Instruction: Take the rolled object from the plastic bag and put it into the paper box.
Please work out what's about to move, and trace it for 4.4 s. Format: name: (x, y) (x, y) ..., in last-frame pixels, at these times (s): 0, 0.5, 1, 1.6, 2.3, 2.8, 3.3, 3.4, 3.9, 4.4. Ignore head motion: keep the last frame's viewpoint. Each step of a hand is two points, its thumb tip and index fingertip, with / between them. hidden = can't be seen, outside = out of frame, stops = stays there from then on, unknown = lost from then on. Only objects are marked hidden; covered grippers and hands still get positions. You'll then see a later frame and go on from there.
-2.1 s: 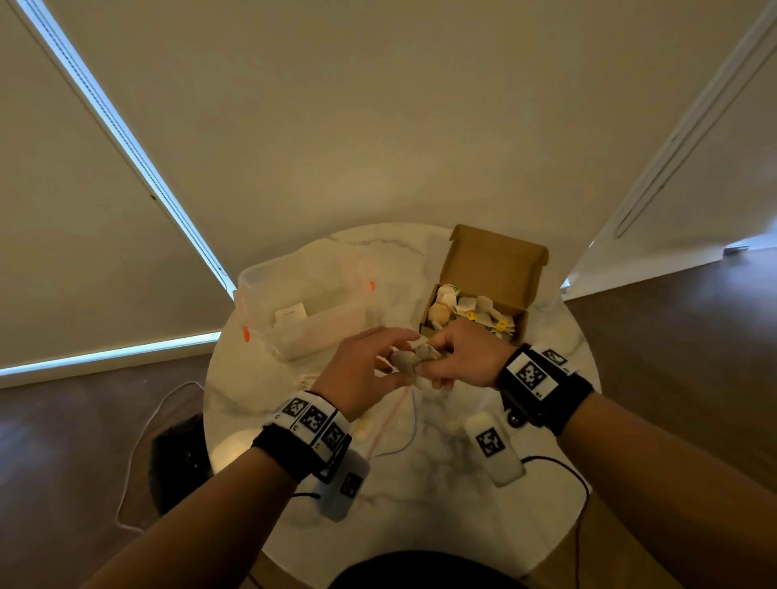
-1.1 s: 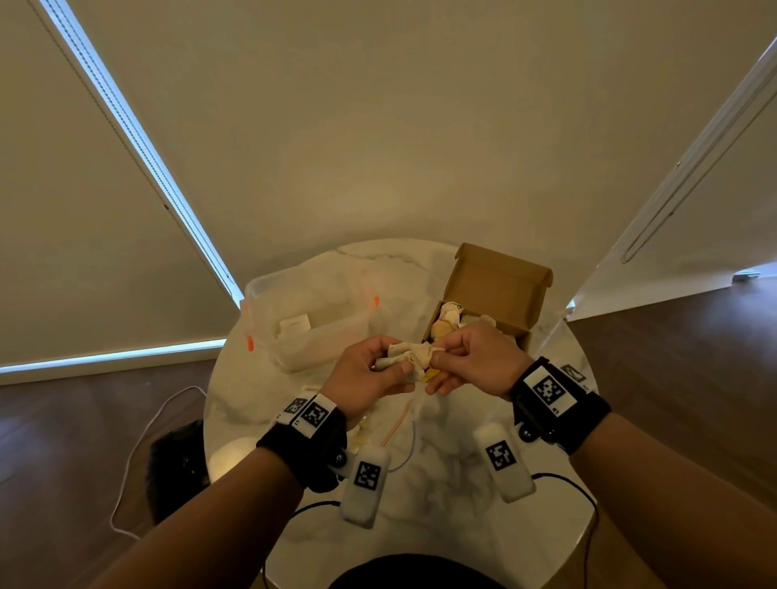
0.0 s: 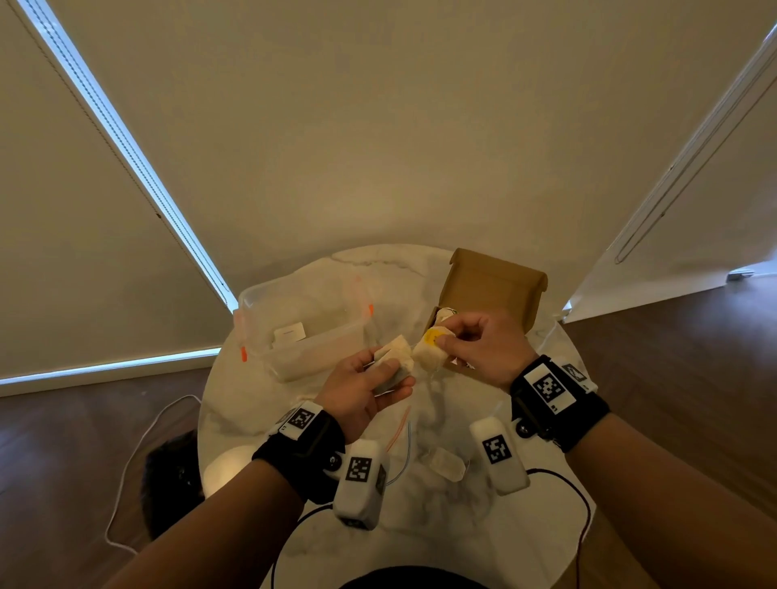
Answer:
white tea bag with yellow tag: (431, 347) (453, 341) (460, 343) (416, 347) (396, 348) (427, 349) (433, 340) (440, 336) (482, 317) hidden
small white tea bag: (447, 465) (447, 465) (447, 465) (447, 465) (442, 387) (438, 332) (436, 329) (443, 327) (480, 314) hidden
white tea bag with string and yellow tag: (393, 357) (396, 356) (372, 363) (380, 342) (362, 341) (391, 335) (402, 327) (404, 323) (379, 330) (386, 322)
crumpled white tea bag: (392, 373) (391, 371) (373, 369) hidden hidden hidden hidden hidden hidden hidden
left hand: (396, 360)/(403, 353) (395, 358)/(400, 347) (396, 336)/(371, 348) (409, 341)/(409, 343) (388, 340)/(389, 346) (419, 339)/(422, 333) (429, 327)/(426, 330) (431, 325)/(429, 324) (407, 330)/(400, 337) (409, 311)/(410, 323)
right hand: (435, 337)/(432, 333) (449, 325)/(449, 324) (454, 327)/(452, 325) (420, 352)/(427, 342) (458, 443)/(458, 441) (448, 334)/(446, 327) (433, 330)/(431, 328) (447, 321)/(444, 318) (484, 314)/(484, 318) (413, 338)/(414, 332)

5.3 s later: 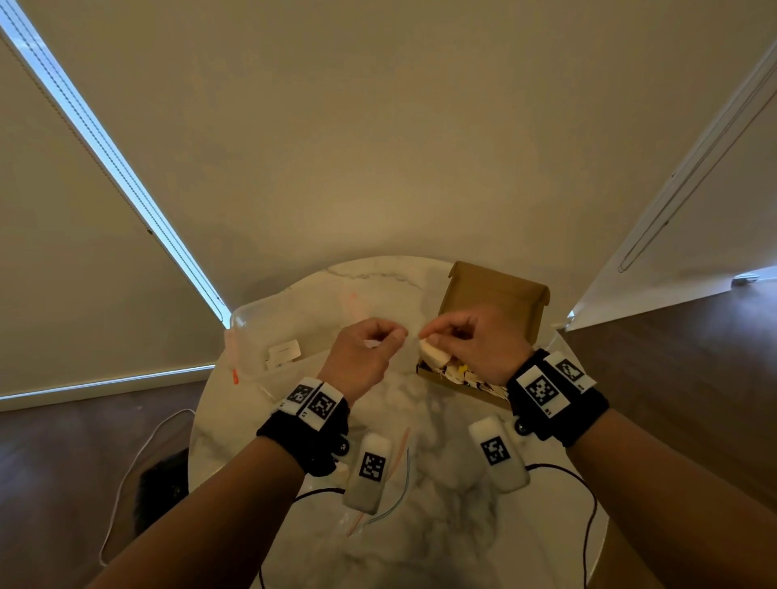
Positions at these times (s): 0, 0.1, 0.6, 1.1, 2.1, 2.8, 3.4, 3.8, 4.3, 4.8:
white tea bag with string and yellow tag: (433, 353) (434, 359) (421, 353) (402, 351) (408, 362) (414, 333) (420, 319) (421, 341) (418, 350) (421, 350)
left hand: (400, 331)/(406, 334) (421, 345)/(421, 338) (416, 353)/(410, 356) (396, 335)/(392, 333) (404, 353)/(404, 352) (403, 324)/(404, 323) (405, 307)/(409, 306) (406, 326)/(409, 327) (404, 337)/(407, 339) (407, 335)/(411, 336)
right hand: (429, 335)/(419, 335) (424, 340)/(417, 339) (441, 348)/(437, 337) (445, 333)/(445, 326) (470, 294)/(466, 292) (447, 361)/(445, 355) (435, 394)/(432, 403) (444, 350)/(445, 345) (424, 318)/(423, 318) (436, 341)/(437, 337)

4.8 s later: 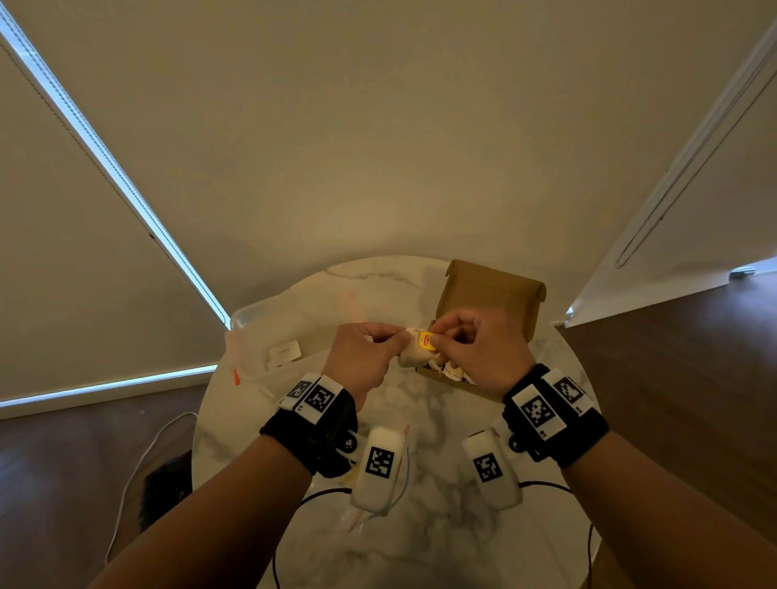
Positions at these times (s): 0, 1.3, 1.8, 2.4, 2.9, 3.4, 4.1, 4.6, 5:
clear plastic zip bag: (344, 483) (344, 483) (344, 483) (344, 483) (344, 483) (344, 483) (344, 483) (344, 483) (348, 460)
white tea bag with string and yellow tag: (416, 347) (422, 348) (417, 345) (411, 342) (409, 345) (423, 337) (487, 334) hidden hidden
crumpled white tea bag: hidden (376, 357) (388, 348) (443, 330) (415, 341) (429, 331) (485, 335) hidden hidden
left hand: (403, 333)/(407, 334) (360, 298)/(419, 334) (357, 290)/(413, 318) (412, 349)/(400, 333) (414, 347)/(416, 338) (425, 362)/(420, 342) (373, 380)/(374, 379) (395, 495)/(406, 464) (335, 472)/(353, 436)
right hand: (431, 337)/(432, 334) (437, 327)/(447, 327) (384, 342)/(393, 344) (454, 319)/(448, 314) (414, 342)/(409, 339) (432, 322)/(430, 321) (494, 330)/(494, 329) (470, 398)/(465, 397) (389, 472)/(380, 464)

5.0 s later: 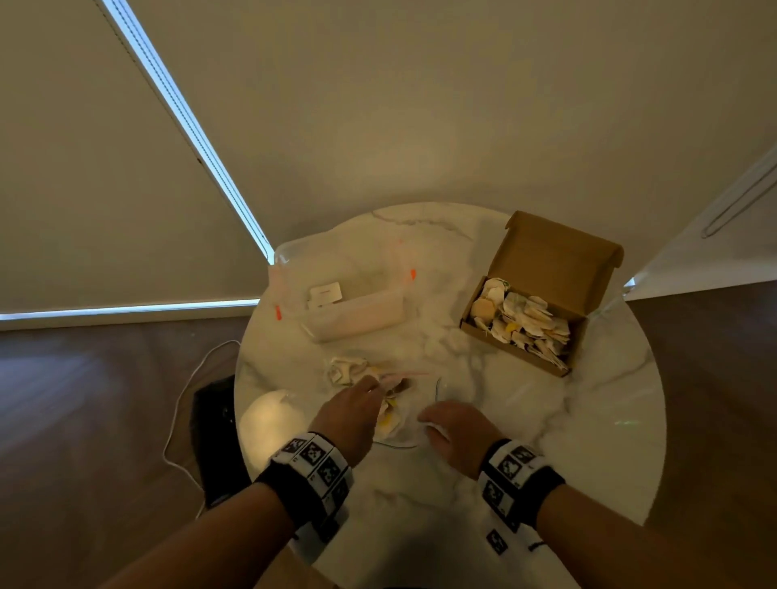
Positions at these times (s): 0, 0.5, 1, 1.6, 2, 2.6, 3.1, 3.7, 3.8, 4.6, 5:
clear plastic zip bag: (386, 407) (370, 413) (382, 420) (390, 440) (401, 430) (401, 438) (404, 423) (398, 427) (397, 424) (393, 431) (402, 439)
tan tea bag: hidden hidden hidden hidden hidden hidden hidden hidden hidden (405, 411) (440, 380)
left hand: (372, 416)/(392, 384) (328, 413)/(330, 407) (337, 419)/(342, 402) (334, 432)/(346, 409) (339, 407)/(353, 373) (345, 398)/(350, 374) (391, 422)/(404, 415) (395, 417)/(403, 391) (395, 415)/(403, 389) (385, 413)/(390, 386) (394, 405)/(404, 388)
right hand: (426, 424)/(417, 414) (448, 384)/(427, 401) (450, 398)/(446, 417) (460, 421)/(462, 439) (458, 420)/(458, 438) (445, 419)/(446, 433) (451, 380)/(450, 394) (430, 435)/(428, 426) (429, 441)/(416, 407) (414, 416)/(412, 405) (437, 386)/(453, 392)

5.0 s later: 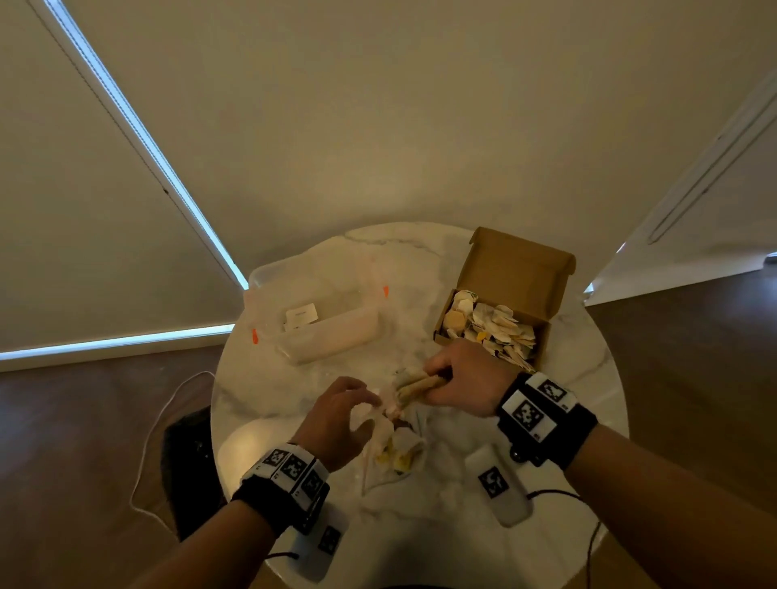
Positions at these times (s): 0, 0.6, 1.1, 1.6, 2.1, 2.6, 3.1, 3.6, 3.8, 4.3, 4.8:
clear plastic zip bag: (384, 449) (414, 411) stops
tan tea bag: (416, 389) (442, 347) (457, 326) (460, 314) (489, 307) (469, 334) (471, 333) (524, 304) (530, 322) (481, 322) hidden
cream tea bag with yellow tag: (408, 384) (439, 353) (462, 349) (441, 343) (431, 339) (435, 360) (435, 366) (424, 358) (415, 359) (426, 354) (437, 332)
left hand: (374, 418)/(383, 401) (457, 347)/(464, 356) (460, 312)/(480, 317) (435, 308)/(460, 313) (437, 296)/(449, 313) (466, 320)/(462, 318) (463, 326)/(462, 326) (433, 312)/(441, 334) (417, 326)/(430, 347) (420, 351)/(432, 335) (431, 326)/(438, 312)
right hand: (414, 395)/(429, 399) (450, 365)/(465, 365) (473, 318)/(476, 310) (480, 302)/(482, 298) (506, 290)/(507, 284) (473, 325)/(476, 315) (477, 320)/(476, 310) (528, 291)/(529, 292) (538, 319)/(539, 317) (488, 309)/(491, 305) (456, 341)/(443, 312)

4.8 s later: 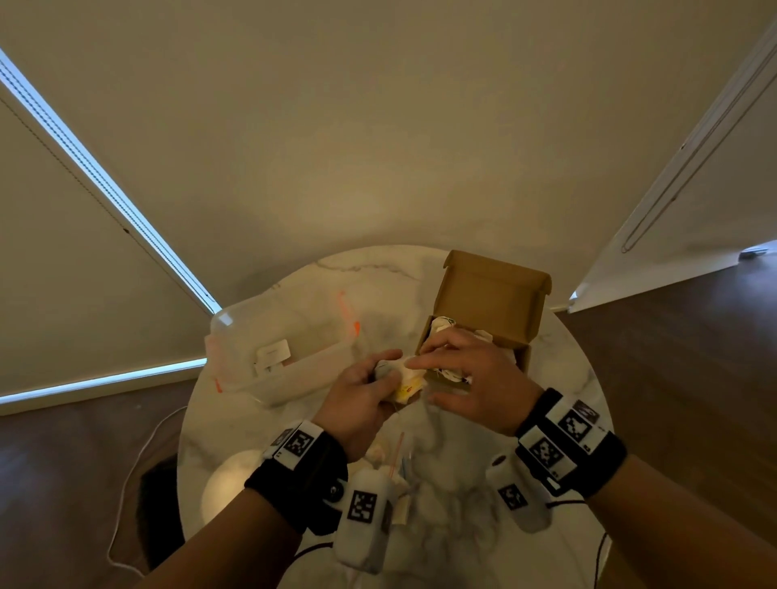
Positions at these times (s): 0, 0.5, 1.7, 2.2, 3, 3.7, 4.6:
cream tea bag with yellow tag: (403, 380) (408, 390) (422, 355) (424, 364) (444, 372) (412, 335) (428, 375)
left hand: (397, 373)/(405, 356) (397, 373)/(418, 370) (416, 386)/(418, 364) (418, 386)/(420, 351) (419, 361)/(418, 364) (401, 324)/(403, 322) (415, 353)/(417, 356)
right hand: (422, 392)/(407, 360) (444, 371)/(420, 359) (433, 347)/(430, 337) (437, 359)/(438, 356) (438, 360)/(442, 338) (397, 415)/(391, 419) (429, 353)/(424, 345)

